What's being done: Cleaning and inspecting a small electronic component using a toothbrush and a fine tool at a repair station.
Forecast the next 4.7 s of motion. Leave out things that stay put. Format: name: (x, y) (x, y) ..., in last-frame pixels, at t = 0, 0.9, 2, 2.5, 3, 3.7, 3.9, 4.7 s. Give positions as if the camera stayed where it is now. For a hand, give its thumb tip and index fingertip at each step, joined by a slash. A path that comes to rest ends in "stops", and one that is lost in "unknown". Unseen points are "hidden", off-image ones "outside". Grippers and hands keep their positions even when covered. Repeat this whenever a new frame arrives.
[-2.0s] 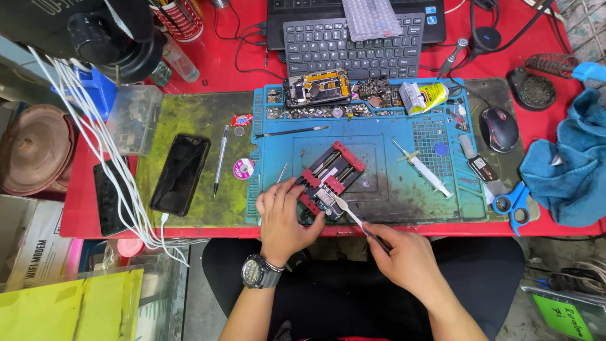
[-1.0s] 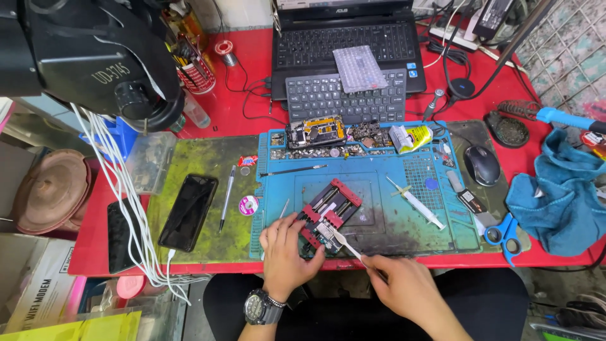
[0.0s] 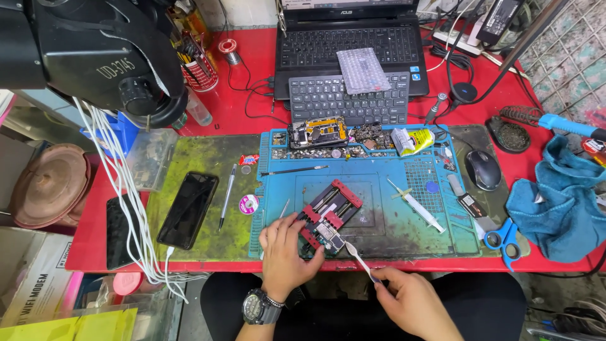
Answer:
white toothbrush with purple grip: (369, 271) (367, 266) (358, 259) (361, 260) (366, 264) (361, 260) (366, 263) (362, 258)
right hand: (377, 286)/(369, 278) (377, 280)/(369, 269) (366, 274)/(359, 262) (370, 274)/(363, 260) (377, 278)/(369, 267) (370, 277)/(363, 264) (374, 278)/(368, 264) (369, 274)/(362, 259)

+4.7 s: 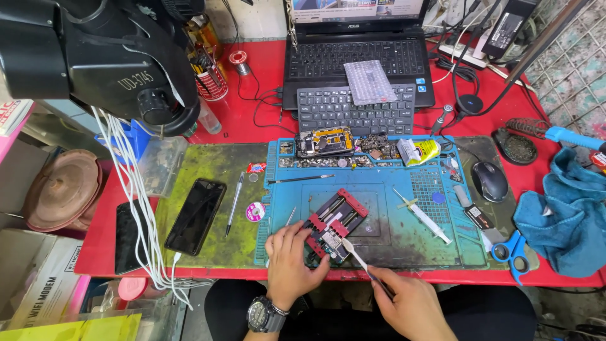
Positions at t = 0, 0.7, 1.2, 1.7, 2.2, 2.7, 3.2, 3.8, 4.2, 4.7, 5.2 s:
white toothbrush with purple grip: (367, 268) (365, 268) (370, 272) (373, 274) (371, 274) (367, 269) (368, 269) (365, 268) (372, 274) (361, 274) (359, 278)
right hand: (374, 285)/(368, 269) (374, 285)/(367, 270) (381, 288)/(374, 275) (381, 293)/(376, 278) (380, 290)/(373, 278) (377, 283)/(369, 274) (378, 283)/(370, 274) (374, 282)/(367, 275) (382, 288)/(373, 283) (369, 288)/(362, 279) (368, 293)/(361, 286)

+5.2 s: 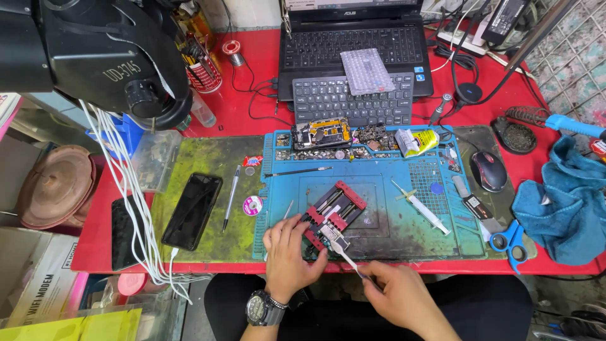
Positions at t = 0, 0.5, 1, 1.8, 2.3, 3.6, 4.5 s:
white toothbrush with purple grip: (358, 269) (356, 271) (355, 273) (365, 264) (371, 268) stops
right hand: (367, 283)/(360, 277) (367, 286)/(359, 280) (366, 287)/(357, 282) (373, 278)/(366, 268) (382, 283)/(374, 273) (380, 279)/(372, 274) (381, 276)/(376, 277)

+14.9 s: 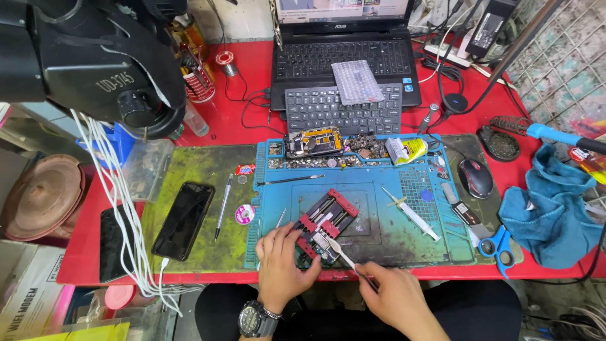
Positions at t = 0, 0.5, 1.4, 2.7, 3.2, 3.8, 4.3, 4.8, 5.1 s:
white toothbrush with purple grip: (355, 267) (355, 267) (359, 274) (408, 207) (386, 213) stops
left hand: (317, 258)/(301, 232) (316, 257)/(302, 232) (316, 256)/(301, 232) (312, 264)/(295, 233) (321, 265)/(332, 241) (338, 281)/(340, 258) (339, 273)/(334, 248) (334, 267)/(313, 231) (335, 264)/(311, 233)
right hand: (362, 280)/(357, 273) (361, 280)/(356, 271) (368, 287)/(361, 278) (404, 225)/(407, 205) (394, 229)/(392, 216) stops

